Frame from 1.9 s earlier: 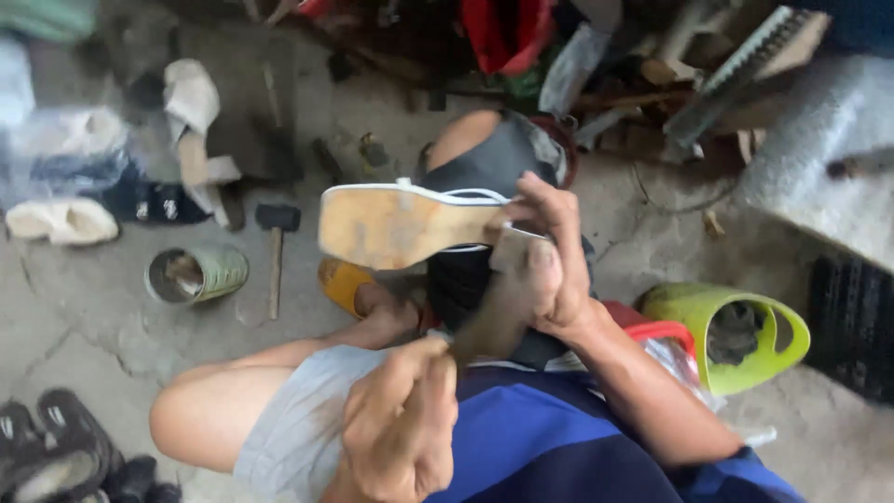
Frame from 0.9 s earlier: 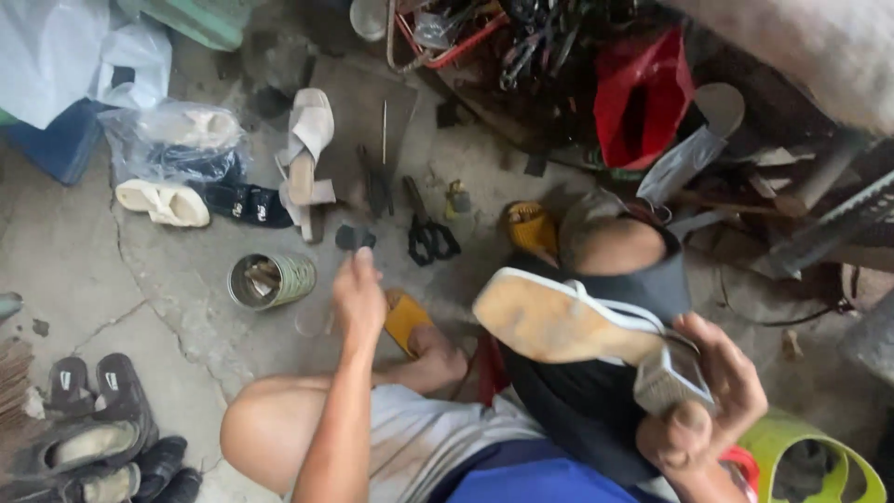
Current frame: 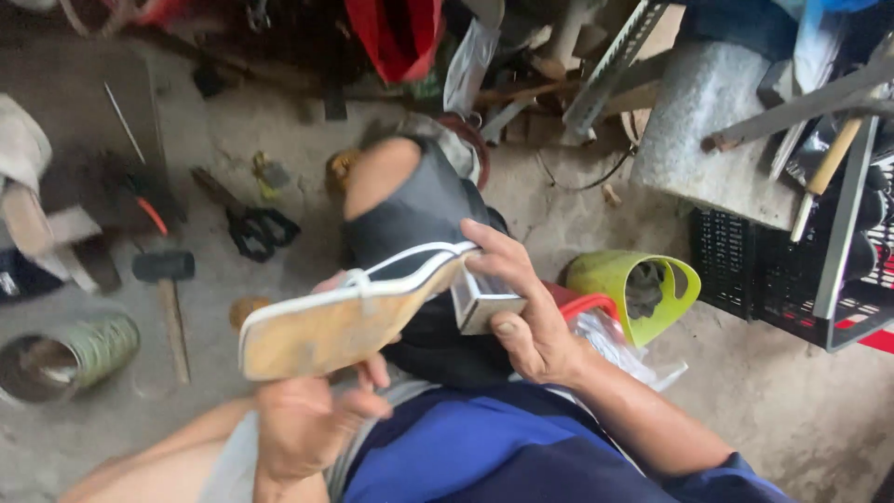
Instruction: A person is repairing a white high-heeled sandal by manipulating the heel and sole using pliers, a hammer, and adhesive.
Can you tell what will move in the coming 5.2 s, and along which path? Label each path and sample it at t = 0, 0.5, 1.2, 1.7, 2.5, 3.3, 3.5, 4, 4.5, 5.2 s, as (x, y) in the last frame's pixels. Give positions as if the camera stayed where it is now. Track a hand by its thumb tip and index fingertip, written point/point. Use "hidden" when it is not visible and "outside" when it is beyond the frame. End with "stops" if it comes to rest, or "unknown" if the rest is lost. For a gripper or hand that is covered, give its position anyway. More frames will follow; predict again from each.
white high-heeled sandal: (377, 310) (348, 475) (325, 343) (283, 318) (260, 332) (362, 234) (399, 216) (388, 228) (363, 217) (380, 220)
left hand: (378, 404)/(335, 288) outside/(303, 445) outside (398, 475)/(301, 462) (384, 452)/(306, 432) (414, 349)/(401, 290) (417, 307)/(379, 273) (396, 310)/(354, 272) (389, 301)/(345, 268) (405, 330)/(351, 267)
right hand: (505, 320)/(477, 263) (493, 421)/(446, 336) (436, 362)/(359, 350) (381, 381)/(323, 339) (385, 411)/(335, 327) (603, 169)/(607, 89) outside outside unknown

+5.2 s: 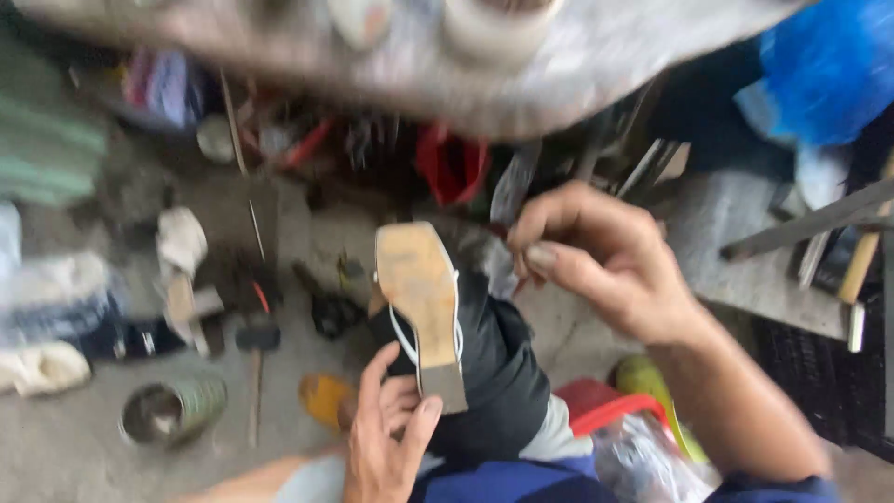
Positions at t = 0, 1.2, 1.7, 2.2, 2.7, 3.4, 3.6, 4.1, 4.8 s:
white high-heeled sandal: (423, 310) (454, 311) (455, 308) (453, 307) (453, 307) (448, 308) (448, 308) (451, 300) (483, 296)
small nail: hidden (505, 382) (492, 388) (485, 386) (483, 384) (463, 394) (462, 394) hidden hidden
left hand: (435, 403)/(398, 347) (503, 429)/(433, 384) (507, 429)/(434, 383) (504, 430)/(433, 383) (504, 429)/(436, 382) (487, 431)/(433, 380) (481, 428)/(433, 380) (469, 421)/(431, 386) (287, 305)/(243, 298)
right hand: (532, 254)/(523, 244) (519, 384)/(526, 372) (504, 394)/(505, 385) (501, 392)/(520, 350) (498, 391)/(524, 344) (475, 396)/(469, 382) (477, 392)/(468, 382) (486, 386)/(480, 375) (490, 387)/(480, 377)

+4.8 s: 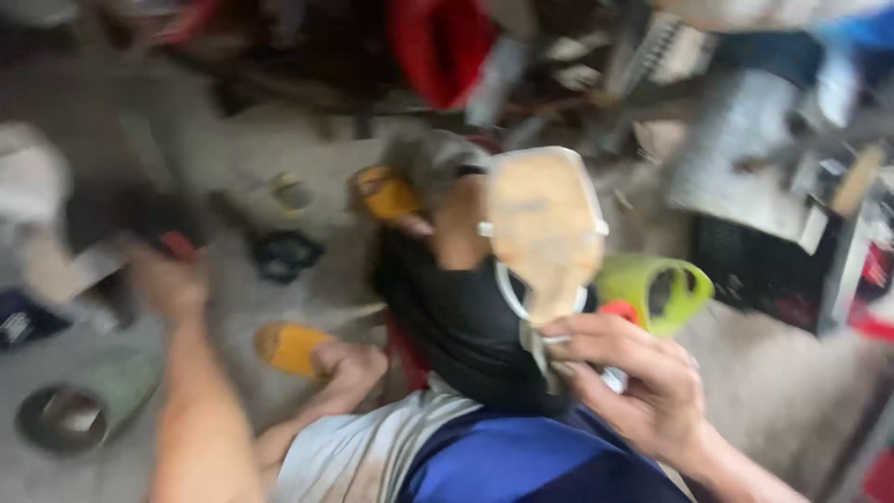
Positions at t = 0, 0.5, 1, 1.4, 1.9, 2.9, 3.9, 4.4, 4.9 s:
white high-heeled sandal: (545, 251) (578, 248) (585, 247) (589, 246) (600, 241) (570, 227) (568, 232) stops
cobbler's pliers with red grip: (165, 238) (125, 264) (608, 434) (642, 492) (689, 442) (611, 419) (602, 405) (630, 426) (641, 429)
small nail: hidden (577, 337) (591, 343) (597, 348) hidden hidden hidden hidden hidden
left hand: (211, 246)/(142, 244) (107, 267)/(152, 266) outside/(560, 470) outside/(579, 473) (590, 502)/(624, 483) (562, 495)/(569, 457) (546, 481)/(554, 442) (563, 490)/(578, 451) (571, 486)/(585, 450)
right hand: (568, 364)/(558, 356) (588, 357)/(577, 349) (596, 351)/(597, 347) (601, 348)/(601, 347) (604, 345)/(602, 340) (567, 375)/(573, 309) (567, 378)/(568, 310) stops

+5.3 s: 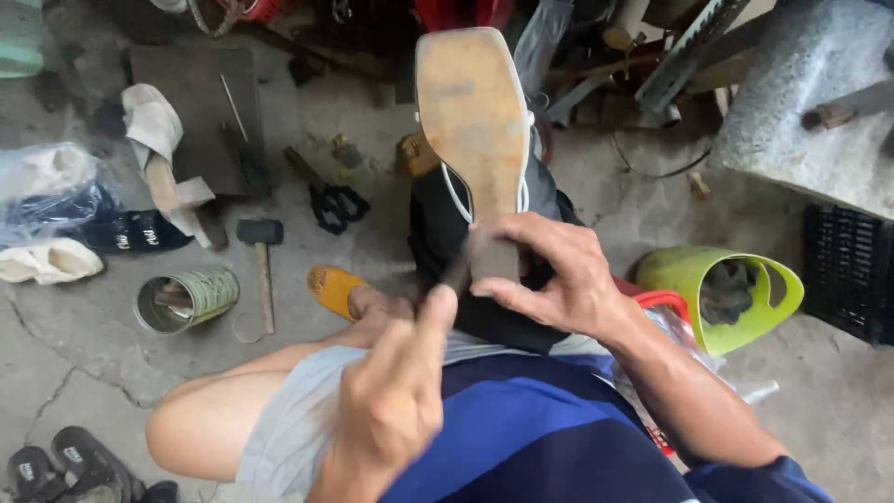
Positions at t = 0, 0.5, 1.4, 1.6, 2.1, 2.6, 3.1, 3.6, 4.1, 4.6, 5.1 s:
white high-heeled sandal: (478, 142) (482, 147) (478, 150) (476, 151) (487, 150) (464, 120) (469, 126) (465, 131) (466, 135) (465, 145) (479, 148)
cobbler's pliers with red grip: (451, 284) (454, 309) (448, 282) (453, 283) (425, 299) (449, 246) (434, 309) (445, 292) (447, 276) (463, 281) (460, 284)
left hand: (425, 358)/(440, 314) (427, 372)/(430, 340) (429, 345)/(434, 308) (418, 367)/(440, 315) (407, 371)/(393, 327) (422, 323)/(427, 282) (416, 343)/(411, 330) (418, 335)/(426, 301) (418, 353)/(423, 322) (423, 353)/(431, 313) (426, 343)/(434, 307)
right hand: (487, 291)/(489, 230) (482, 292)/(491, 232) (477, 294)/(488, 237) (482, 296)/(490, 237) (507, 300)/(504, 234) (472, 277)/(484, 210) (482, 285)/(493, 216) (480, 286)/(487, 222) (486, 286)/(493, 223) (488, 288)/(491, 227) (492, 289)/(499, 221)

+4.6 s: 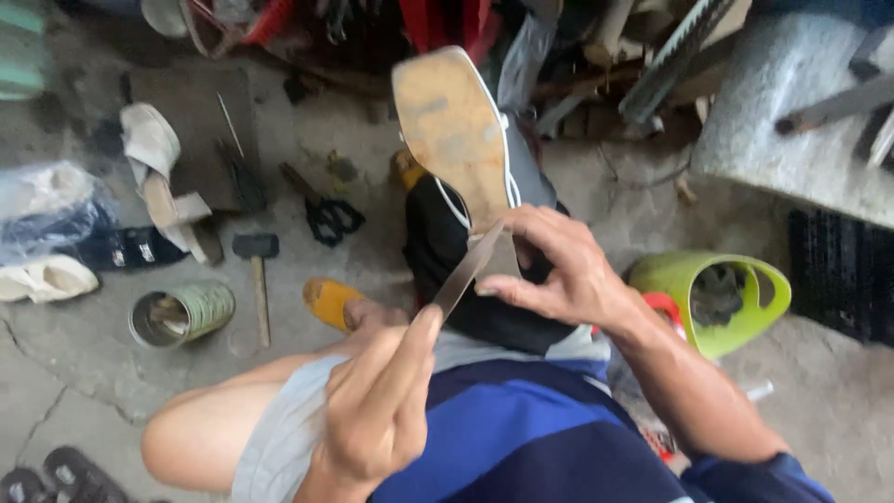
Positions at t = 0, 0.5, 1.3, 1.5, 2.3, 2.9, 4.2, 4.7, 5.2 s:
white high-heeled sandal: (458, 154) (471, 157) (448, 212) (370, 272) (221, 332) (330, 291) (557, 156) (610, 144) (577, 153)
cobbler's pliers with red grip: (458, 284) (456, 287) (211, 343) (208, 386) (168, 485) outside outside (284, 364) (188, 431)
left hand: (421, 356)/(427, 315) (424, 345)/(431, 310) (339, 359)/(324, 359) (384, 423)/(370, 392) (382, 430)/(318, 409) (167, 465)/(170, 441) (259, 491)/(259, 490) (313, 374)/(302, 369) (255, 442)/(258, 446)
right hand: (483, 292)/(485, 232) (488, 293)/(493, 227) (571, 327)/(504, 258) (575, 362)/(453, 297) (443, 321)/(373, 257) (440, 288)/(431, 210) (577, 180)/(549, 93) (638, 146)/(618, 78) (610, 144)/(577, 101)

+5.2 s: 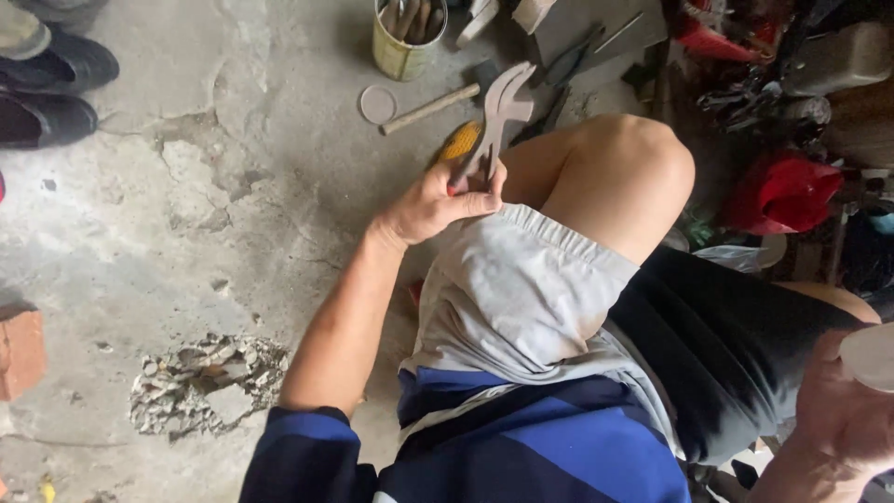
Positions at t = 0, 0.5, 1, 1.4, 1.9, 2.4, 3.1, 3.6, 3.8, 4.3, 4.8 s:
white high-heeled sandal: (869, 358) outside (826, 264) outside outside outside outside (893, 269) outside (884, 336) (848, 287)
cobbler's pliers with red grip: (492, 129) (501, 116) (691, 271) (859, 319) (875, 338) (866, 348) (878, 361) (881, 366) (884, 354) (519, 28) (505, 15)
left hand: (506, 208)/(497, 210) (526, 145)/(531, 155) (684, 313)/(669, 281) (825, 345)/(863, 326) (848, 349)/(875, 343) (844, 360)/(846, 358) (861, 374)/(876, 364) (867, 371)/(881, 359) (852, 366)/(882, 356) (521, 82)/(495, 89) (504, 73)/(486, 68)
right hand: outside outside (813, 343)/(874, 341) (840, 336)/outside (844, 345)/(879, 341) (849, 345)/(877, 343) (839, 345)/(883, 346) (826, 340)/(878, 344) (839, 344)/(882, 347) outside/(885, 346) (890, 382)/(863, 313)

